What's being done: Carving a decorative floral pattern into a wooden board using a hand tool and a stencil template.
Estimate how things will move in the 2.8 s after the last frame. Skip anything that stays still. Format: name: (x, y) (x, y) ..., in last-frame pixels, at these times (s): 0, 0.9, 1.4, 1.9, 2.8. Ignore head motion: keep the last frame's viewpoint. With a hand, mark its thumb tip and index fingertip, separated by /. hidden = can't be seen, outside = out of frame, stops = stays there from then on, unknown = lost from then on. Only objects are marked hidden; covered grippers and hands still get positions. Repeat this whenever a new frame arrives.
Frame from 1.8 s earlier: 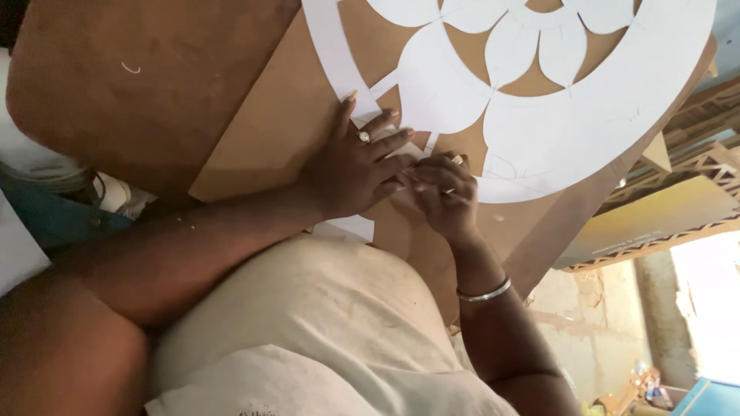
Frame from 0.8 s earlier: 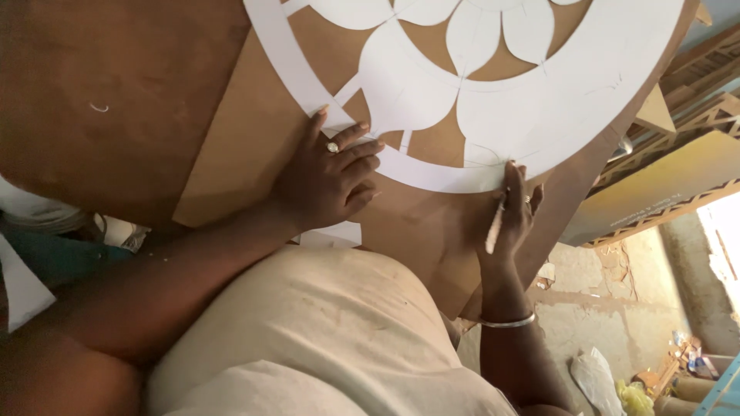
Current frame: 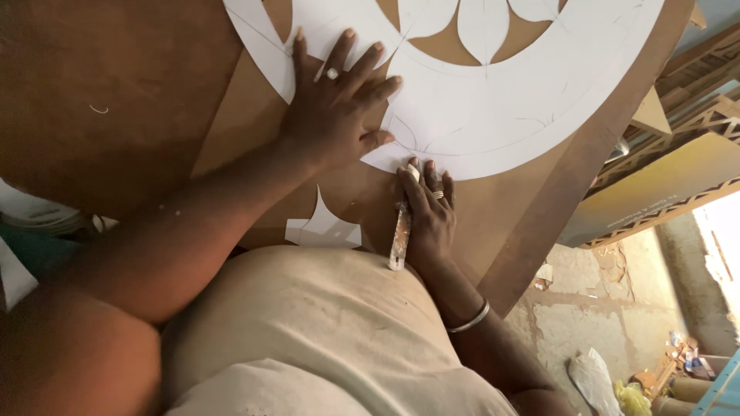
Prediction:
white floral paper stencil: (451, 69) (461, 91) stops
flat metal cutting knife: (401, 229) (451, 106) (437, 95) (432, 92) (420, 76)
right hand: (402, 195)/(405, 167) (406, 108)/(407, 105) (394, 101)/(397, 104) (393, 101)/(393, 104) (390, 93)/(392, 99)

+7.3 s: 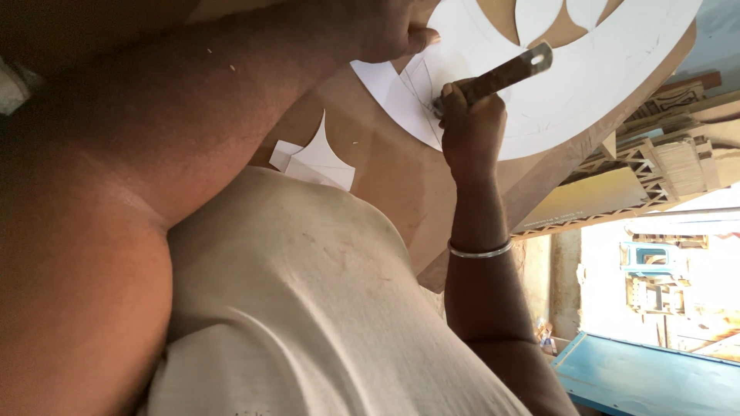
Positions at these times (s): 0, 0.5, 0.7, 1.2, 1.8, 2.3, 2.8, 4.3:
flat metal cutting knife: (495, 80) (492, 83) (492, 82) (488, 78) (503, 51) (490, 40) (482, 32) (492, 58)
right hand: (447, 85)/(443, 99) (443, 88)/(440, 105) (445, 89)/(441, 106) (446, 90)/(444, 101) (456, 51)/(451, 59) (442, 49)/(438, 55) (442, 59)/(442, 69) (450, 79)/(449, 95)

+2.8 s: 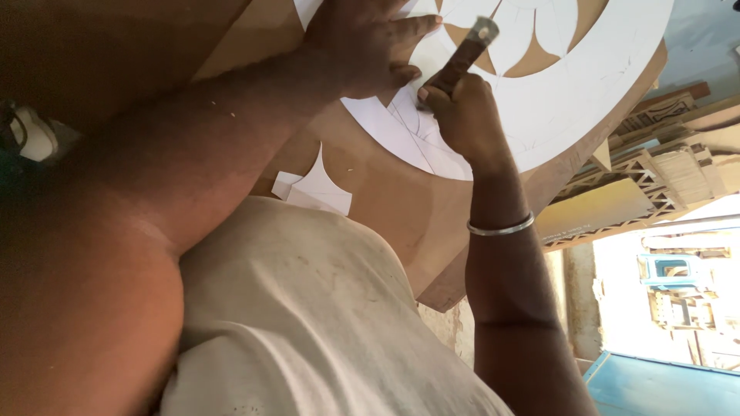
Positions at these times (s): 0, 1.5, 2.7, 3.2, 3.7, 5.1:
white floral paper stencil: (520, 87) (520, 87) (496, 86) (519, 101) hidden (513, 130)
flat metal cutting knife: (459, 64) (472, 85) (478, 189) (424, 225) (458, 187) (464, 64)
left hand: (414, 78)/(433, 16) (418, 77)/(436, 21) (404, 95)/(423, 23) (372, 103)/(423, 31) unknown
right hand: (425, 90)/(426, 99) (434, 107)/(435, 121) (481, 149)/(491, 124) (430, 182)/(433, 162) (434, 168)/(417, 156) (423, 58)/(413, 70)

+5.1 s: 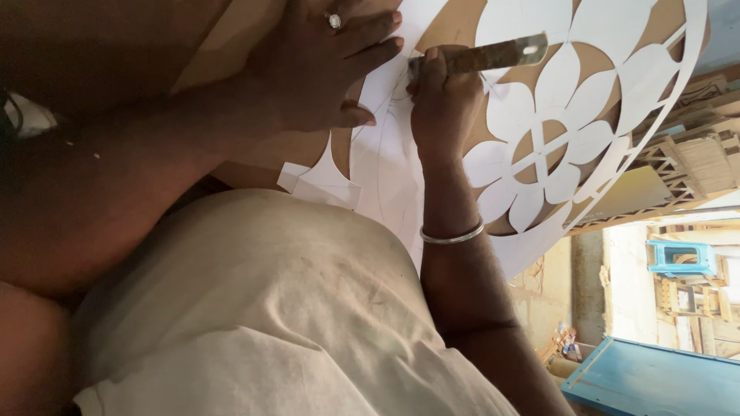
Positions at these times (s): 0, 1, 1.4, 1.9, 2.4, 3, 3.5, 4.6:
flat metal cutting knife: (480, 58) (468, 58) (464, 62) (461, 66) (456, 71) (452, 71) (474, 61) (451, 72)
right hand: (436, 50)/(424, 62) (424, 57)/(415, 65) (421, 63)/(412, 75) (418, 68)/(410, 82) (414, 75)/(406, 87) (411, 78)/(404, 92) (429, 48)/(414, 70) (412, 79)/(405, 94)

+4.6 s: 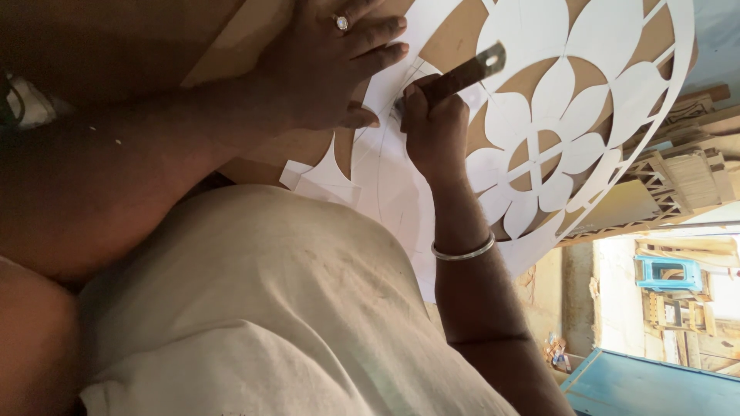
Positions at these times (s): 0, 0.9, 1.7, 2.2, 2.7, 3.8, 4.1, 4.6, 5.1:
flat metal cutting knife: (453, 81) (470, 126) (450, 149) (455, 158) (455, 156) (457, 165) (458, 167) (456, 168) (468, 168)
left hand: (370, 122)/(394, 44) (365, 133)/(393, 56) (394, 114)/(400, 63) (388, 117)/(401, 68) (387, 122)/(404, 113) (383, 128)/(407, 90) (384, 127)/(406, 90) (386, 118)/(406, 82) (356, 130)/(382, 92)
right hand: (415, 87)/(408, 102) (436, 106)/(425, 108) (417, 117)/(413, 102) (427, 128)/(425, 111) (430, 127)/(427, 111) (438, 138)/(437, 117) (440, 138)/(437, 117) (438, 138)/(434, 118) (447, 138)/(445, 119)

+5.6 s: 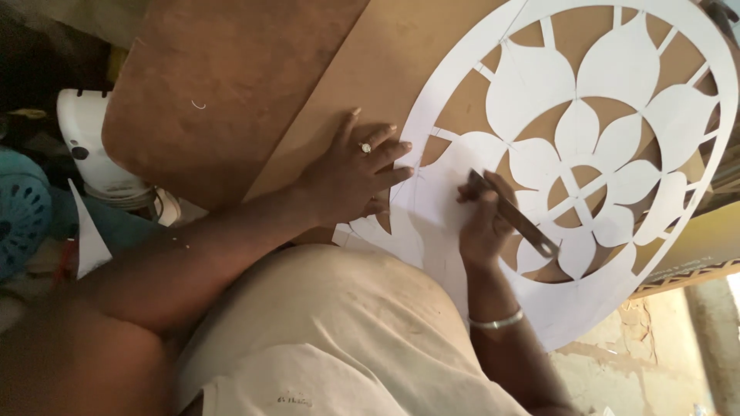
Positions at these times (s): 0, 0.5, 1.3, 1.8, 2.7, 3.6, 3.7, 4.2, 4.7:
white floral paper stencil: (567, 183) (556, 186) (531, 123) (502, 141) stops
flat metal cutting knife: (516, 216) (622, 350) (561, 256) (506, 173) (493, 175) (496, 167) (500, 172) (532, 222) (619, 271)
left hand: (385, 212)/(407, 171) (388, 214)/(406, 167) (399, 222)/(422, 178) (418, 219)/(441, 185) (419, 221)/(435, 182) (418, 222)/(434, 183) (419, 221)/(434, 182) (420, 219)/(438, 172) (422, 215)/(435, 179)
right hand: (493, 195)/(491, 176) (616, 321)/(596, 308) (667, 164)/(654, 153) (473, 162)/(468, 161) (464, 165)/(458, 169) (462, 169)/(456, 178) (465, 171)/(459, 182) (502, 200)/(499, 191) (616, 246)/(608, 228)

